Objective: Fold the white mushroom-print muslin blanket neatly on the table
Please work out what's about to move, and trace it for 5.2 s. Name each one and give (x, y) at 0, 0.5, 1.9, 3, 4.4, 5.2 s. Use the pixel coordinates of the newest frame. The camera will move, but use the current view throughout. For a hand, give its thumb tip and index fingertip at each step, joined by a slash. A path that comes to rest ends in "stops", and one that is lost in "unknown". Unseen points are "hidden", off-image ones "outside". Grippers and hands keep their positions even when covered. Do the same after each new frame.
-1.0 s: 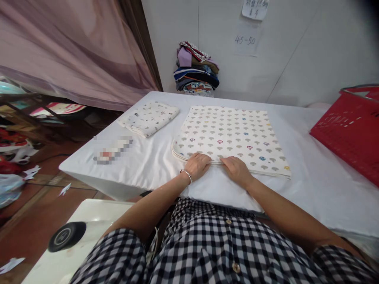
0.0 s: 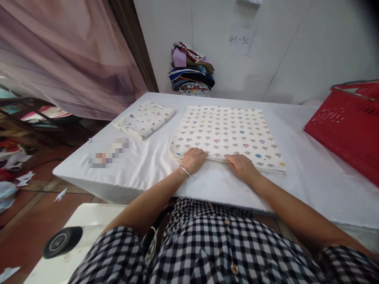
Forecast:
white mushroom-print muslin blanket: (224, 134) (225, 134) (224, 135) (219, 131) (222, 132) (230, 139)
left hand: (206, 158)/(207, 156) (212, 166)/(209, 167) (212, 165)/(213, 158) (209, 162)/(210, 162) (208, 163)/(210, 164) (215, 171)/(215, 171)
right hand: (230, 162)/(224, 158) (218, 158)/(216, 158) (220, 164)/(215, 161) (293, 169)/(289, 169) (284, 161)/(288, 164) unknown

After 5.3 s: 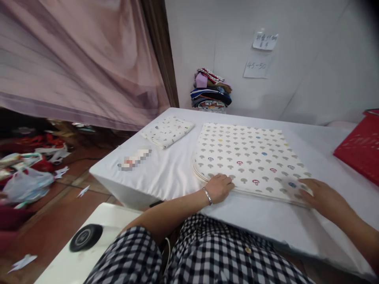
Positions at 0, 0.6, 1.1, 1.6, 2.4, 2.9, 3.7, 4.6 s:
left hand: (231, 188)/(231, 187) (211, 179)/(211, 179) (198, 170)/(191, 164) (200, 167)/(199, 168) (198, 170)/(196, 169) (198, 171)/(196, 170) stops
right hand: (300, 191)/(297, 185) (220, 187)/(216, 183) (214, 183)/(209, 178) (200, 173)/(198, 170) (203, 170)/(203, 171) (202, 172)/(202, 174) (204, 170)/(204, 173) (198, 177)/(198, 180)

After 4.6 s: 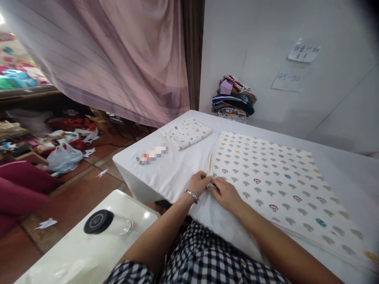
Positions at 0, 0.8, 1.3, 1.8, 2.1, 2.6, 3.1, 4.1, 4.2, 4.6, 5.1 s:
white mushroom-print muslin blanket: (269, 177) (263, 172) (258, 166) stops
right hand: (212, 187)/(211, 189) (216, 152)/(210, 152) (215, 151)/(214, 154) (213, 151)/(213, 153) (217, 151)/(214, 154) (223, 150)/(221, 154) (218, 152)/(215, 154) (217, 150)/(216, 151) (216, 151)/(215, 152) (223, 149)/(222, 153) (223, 149)/(222, 153)

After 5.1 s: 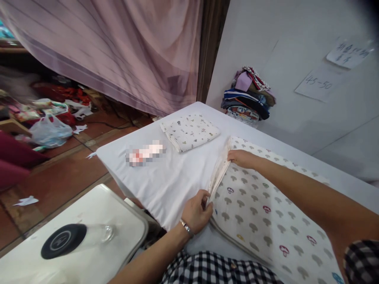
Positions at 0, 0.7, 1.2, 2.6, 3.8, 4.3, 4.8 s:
left hand: (209, 205)/(209, 198) (222, 172)/(218, 170) (220, 170)/(219, 174) (217, 172)/(212, 169) (214, 172)/(212, 174) stops
right hand: (231, 160)/(228, 164) (225, 159)/(220, 162) (232, 151)/(226, 151) (228, 154)/(223, 146) unknown

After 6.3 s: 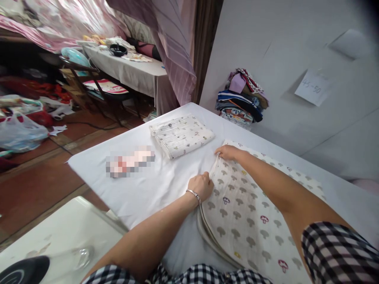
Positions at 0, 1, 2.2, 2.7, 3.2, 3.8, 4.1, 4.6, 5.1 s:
white mushroom-print muslin blanket: (269, 201) (270, 202) (270, 202) (267, 201) (265, 200) (265, 199) (264, 197) (265, 197) (262, 195)
left hand: (209, 181)/(207, 181) (219, 183)/(215, 184) (211, 183)/(208, 182) (209, 178)/(208, 178) (205, 180)/(206, 173) (204, 181)/(206, 174) (205, 180)/(206, 174) (204, 179)/(206, 174) (204, 177)/(205, 173)

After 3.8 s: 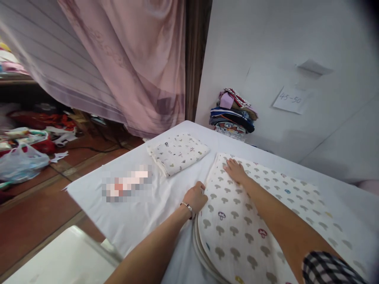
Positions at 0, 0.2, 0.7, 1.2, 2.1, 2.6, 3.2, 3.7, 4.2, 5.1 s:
white mushroom-print muslin blanket: (265, 211) (264, 210) (265, 208) (262, 207) (257, 206) (263, 208) (265, 211) stops
left hand: (202, 196)/(204, 189) (202, 196)/(204, 189) (202, 195)/(203, 189) (202, 193)/(203, 189) (201, 192)/(202, 188) (202, 195)/(204, 189) (204, 195)/(207, 189) (205, 196)/(206, 194) (205, 196)/(204, 196) (209, 192)/(207, 186)
right hand: (225, 166)/(226, 161) (221, 166)/(222, 159) (237, 166)/(238, 160) (253, 176)/(255, 170) (289, 185)/(293, 182) (269, 172)/(266, 172) (220, 166)/(217, 166) (218, 163)/(216, 164) (217, 163)/(215, 165) (221, 167)/(218, 169)

